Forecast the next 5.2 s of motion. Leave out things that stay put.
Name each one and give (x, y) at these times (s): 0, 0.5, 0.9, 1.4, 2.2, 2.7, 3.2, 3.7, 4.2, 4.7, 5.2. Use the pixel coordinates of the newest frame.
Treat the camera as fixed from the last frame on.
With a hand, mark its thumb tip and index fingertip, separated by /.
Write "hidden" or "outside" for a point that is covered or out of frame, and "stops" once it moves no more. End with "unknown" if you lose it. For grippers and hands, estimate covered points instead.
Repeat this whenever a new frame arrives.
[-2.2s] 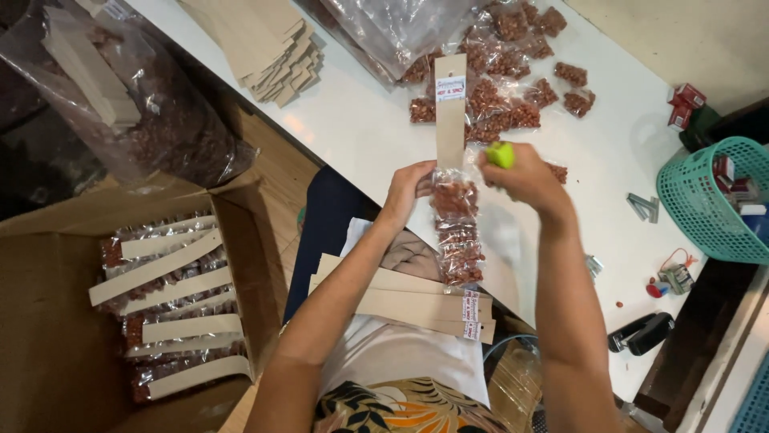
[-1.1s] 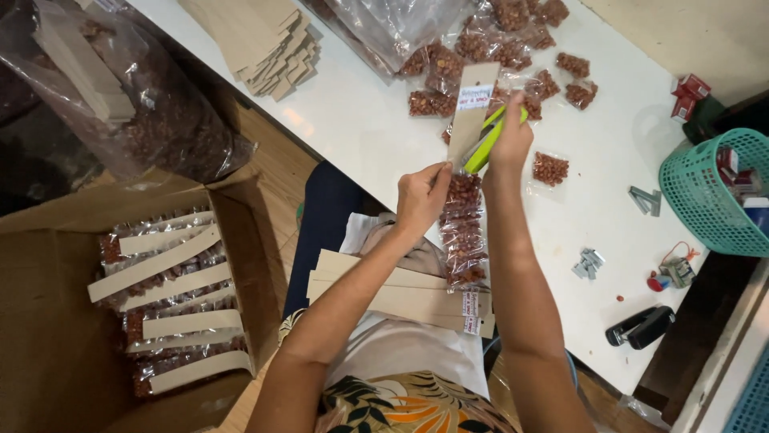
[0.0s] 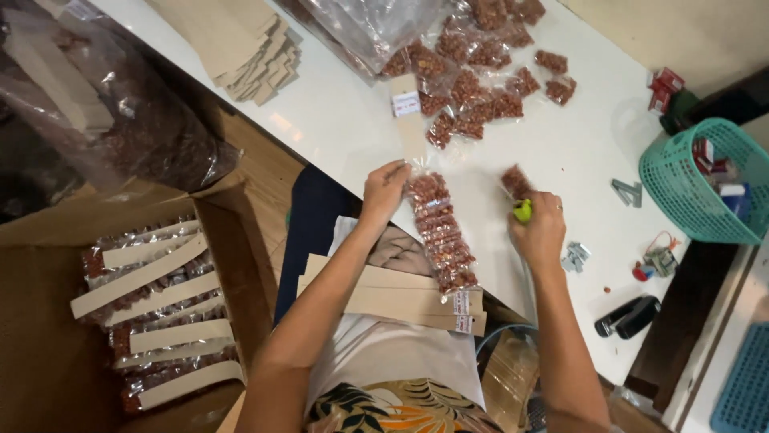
lime green stapler: (521, 212) (478, 153) (495, 126) (466, 131) (486, 153) (469, 131) (498, 128) (488, 128) (536, 94) (486, 155) (525, 127)
labeled cardboard strip with peanut packets: (427, 188) (435, 183) (445, 184) (444, 189) (440, 202) (440, 202) (448, 204) (455, 206) (435, 209) (444, 209) (451, 211)
small peanut packet: (517, 183) (434, 179) (445, 182) (443, 185) hidden hidden hidden hidden hidden hidden hidden
small peanut packet: hidden hidden hidden hidden (446, 187) (439, 181) (448, 189) (459, 188) (429, 184) hidden hidden
small peanut packet: hidden hidden hidden hidden (505, 109) (505, 109) (513, 97) (519, 88) (523, 81) (443, 166) (458, 174)
left hand: (409, 167)/(406, 162) (423, 161)/(426, 155) (431, 163)/(436, 159) (427, 169)/(431, 165) (418, 163)/(422, 152) (431, 159)/(431, 157) (438, 157)/(440, 157) (447, 162)/(450, 162) (410, 157)/(409, 155) (422, 141)/(429, 145) (454, 149)/(455, 147)
right hand: (516, 215)/(527, 201) (446, 155)/(455, 146) (517, 85)/(490, 106) (456, 98)/(454, 111) (463, 172)/(463, 157) (438, 147)/(448, 131) (476, 113)/(482, 120) (491, 82)/(473, 102) (518, 92)/(536, 96) (456, 159)/(463, 153) (542, 87)/(516, 109)

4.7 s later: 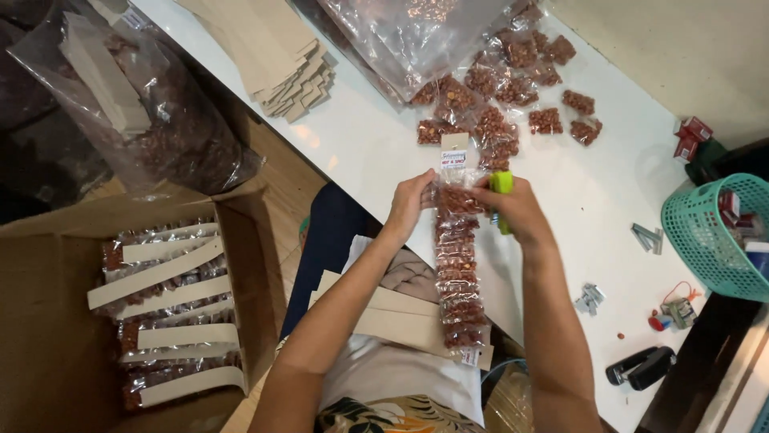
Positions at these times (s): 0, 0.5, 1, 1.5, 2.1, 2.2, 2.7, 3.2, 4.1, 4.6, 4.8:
lime green stapler: (502, 192) (544, 171) (527, 167) (562, 271) (511, 276) (501, 274) (531, 138) (478, 210) (498, 230) (508, 203) (499, 197)
labeled cardboard strip with peanut packets: (457, 241) (463, 245) (463, 256) (180, 288) hidden hidden hidden hidden hidden hidden hidden
long labeled cardboard strip: hidden hidden hidden hidden hidden (392, 320) (399, 319) (420, 117) (465, 131) (523, 127) (502, 120)
small peanut packet: (459, 198) (474, 209) (482, 220) (205, 305) hidden hidden hidden hidden hidden hidden hidden
small peanut packet: hidden hidden hidden (485, 158) (485, 158) (485, 158) (495, 157) (432, 243) (451, 257) (468, 250) (443, 238)
left hand: (440, 173)/(446, 177) (472, 185)/(473, 183) (482, 199)/(484, 197) (150, 301)/(163, 280) (323, 325)/(315, 290) (358, 336)/(360, 304) (363, 343)/(362, 308) (413, 207)/(413, 188) (450, 223)/(447, 216) (469, 226)/(473, 225) (459, 221)/(463, 220)
right hand: (473, 193)/(479, 187) (564, 135)/(536, 153) (549, 123)/(533, 141) (574, 236)/(563, 246) (511, 247)/(505, 252) (488, 257)/(487, 252) (513, 128)/(522, 133) (442, 216)/(450, 205) (463, 223)/(476, 217) (537, 162)/(512, 177) (511, 151)/(498, 168)

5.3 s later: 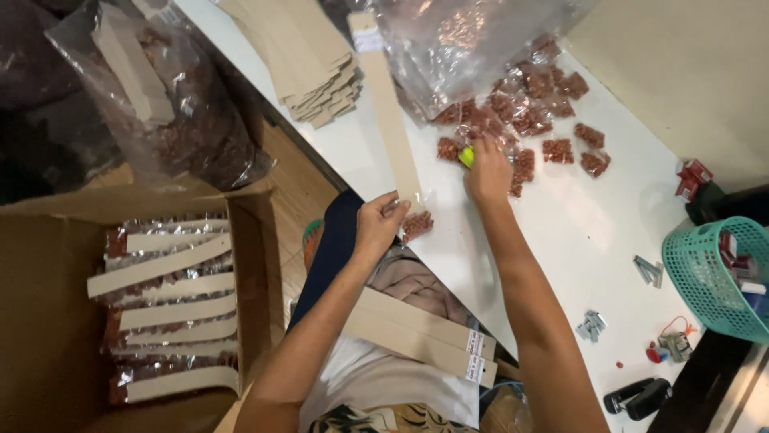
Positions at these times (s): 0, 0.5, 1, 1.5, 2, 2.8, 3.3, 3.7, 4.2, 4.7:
lime green stapler: (467, 156) (510, 203) (507, 206) (533, 204) (517, 209) (496, 288) (477, 291) (466, 284) (445, 297) (471, 283)
long labeled cardboard strip: (389, 118) (457, 117) (459, 130) (495, 132) (534, 144) (418, 137) stops
small peanut packet: (416, 225) (440, 229) hidden hidden hidden hidden hidden hidden hidden hidden
small peanut packet: hidden (483, 215) (457, 236) (464, 237) (481, 250) (441, 221) stops
strip of metal staples: hidden hidden hidden hidden hidden hidden hidden hidden (602, 334) (533, 315)
left hand: (410, 204)/(406, 192) (437, 208)/(437, 196) (440, 210)/(447, 204) (465, 214)/(468, 211) (482, 227)/(483, 227) (495, 295)/(499, 284) (460, 267)/(462, 226) (496, 359)/(523, 282) (450, 309)/(449, 272) (488, 291)/(477, 255)
right hand: (481, 165)/(474, 146) (476, 216)/(484, 199) (474, 217)/(485, 202) (515, 188)/(519, 193) (541, 163)/(518, 175) (488, 258)/(470, 265) (496, 296)/(479, 317) (474, 300)/(461, 303) (599, 340)/(610, 337) (531, 323)/(539, 306)

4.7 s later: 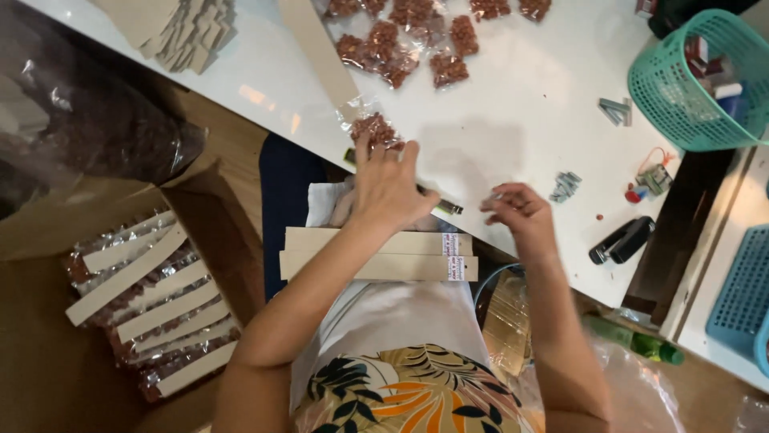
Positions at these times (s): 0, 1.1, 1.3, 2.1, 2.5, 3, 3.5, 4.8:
lime green stapler: (415, 189) (465, 147) (497, 83) (420, 106) (419, 111) (439, 77) (436, 65) (428, 56)
long labeled cardboard strip: (322, 54) (322, 54) (322, 54) (372, 22) (377, 20) (439, 12) (355, 42) (376, 41)
small peanut packet: (449, 70) (449, 70) (449, 70) (395, 137) (394, 139) (414, 142) (386, 143) hidden
small peanut packet: (464, 35) (464, 35) (464, 35) (464, 35) (464, 35) (464, 35) (464, 35) (399, 142)
left hand: (433, 191)/(413, 156) (459, 231)/(440, 168) (349, 122)/(333, 117) (370, 120)/(377, 113) (385, 107)/(384, 110) (404, 114)/(405, 113) (370, 120)/(374, 119) (373, 108)/(377, 108)
right hand: (491, 208)/(497, 188) (450, 122)/(460, 123) (477, 106)/(482, 89) (403, 134)/(410, 113) (397, 126)/(410, 113) (449, 26)/(429, 48) (410, 41)/(420, 57) (435, 8)/(414, 38)

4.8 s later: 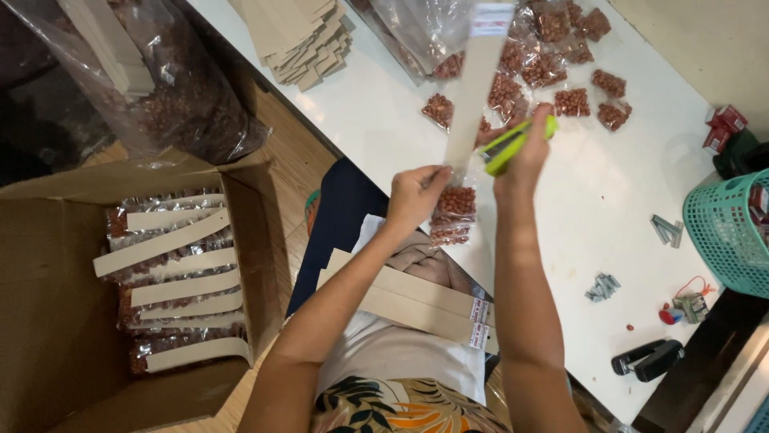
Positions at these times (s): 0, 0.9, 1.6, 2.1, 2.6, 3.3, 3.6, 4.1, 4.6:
lime green stapler: (517, 143) (549, 131) (528, 164) (501, 165) (505, 139) (554, 122) (505, 148) (508, 151) (519, 140)
long labeled cardboard strip: (470, 114) (443, 121) (441, 123) (456, 116) (499, 117) (447, 141) (462, 134) (467, 138) (503, 136)
small peanut packet: hidden (545, 114) (491, 181) (455, 183) (471, 188) (453, 188) hidden hidden hidden
small peanut packet: hidden hidden hidden hidden hidden (513, 123) (458, 181) (465, 187) (479, 192)
left hand: (452, 171)/(453, 171) (435, 164)/(433, 161) (431, 150)/(436, 155) (447, 157)/(450, 158) (467, 168)/(470, 166) (442, 160)/(440, 158) (445, 149)/(453, 158) (458, 159)/(458, 161) (480, 165)/(481, 166)
right hand: (538, 107)/(508, 124) (538, 136)/(555, 122) (495, 185)/(500, 169) (475, 165)/(482, 165) (530, 89)/(507, 108) (529, 131)/(535, 125) (472, 171)/(479, 149) (481, 160)/(486, 138) (552, 87)/(522, 101)

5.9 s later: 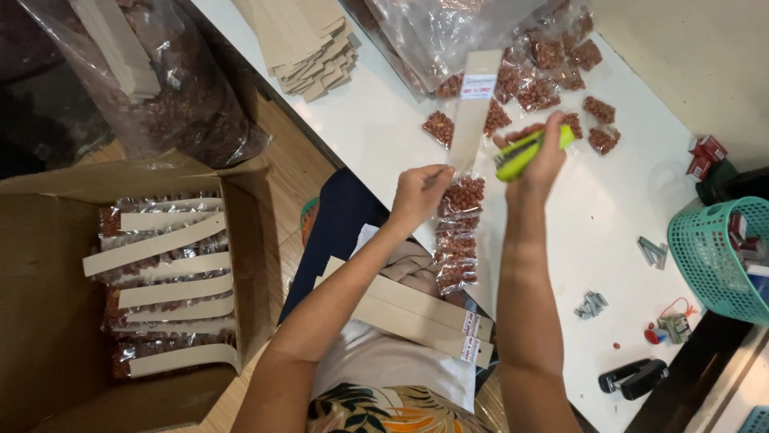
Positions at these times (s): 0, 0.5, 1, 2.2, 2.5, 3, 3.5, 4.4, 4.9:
lime green stapler: (531, 152) (477, 142) (499, 151) (488, 141) (572, 142) (548, 171) (524, 150) (477, 151) (511, 156)
long labeled cardboard strip: (463, 168) (456, 178) (429, 189) (463, 192) (449, 202) (458, 202) (467, 201) (451, 215) (463, 214)
small peanut packet: (464, 194) (456, 198) (432, 194) hidden hidden hidden hidden hidden hidden
small peanut packet: (439, 127) (439, 127) (467, 154) (460, 195) (448, 197) (457, 197) hidden hidden hidden
small peanut packet: (570, 125) (570, 125) (570, 125) (570, 125) (570, 125) (501, 196) (468, 187) (444, 193) hidden
small peanut packet: hidden hidden (495, 114) (495, 114) (495, 114) (495, 114) (495, 114) (493, 122) (463, 185)
left hand: (453, 172)/(457, 173) (442, 178)/(445, 178) (410, 171)/(412, 166) (452, 169)/(456, 169) (433, 173)/(434, 175) (441, 166)/(443, 160) (460, 161)/(460, 164) (431, 167)/(430, 168) (448, 167)/(453, 158)
right hand: (550, 113)/(520, 133) (477, 96)/(472, 116) (458, 167)/(478, 163) (503, 94)/(491, 115) (562, 156)/(577, 145) (512, 169)/(520, 158) (509, 132)/(507, 140) (481, 155)/(492, 141) (479, 160)/(487, 148)

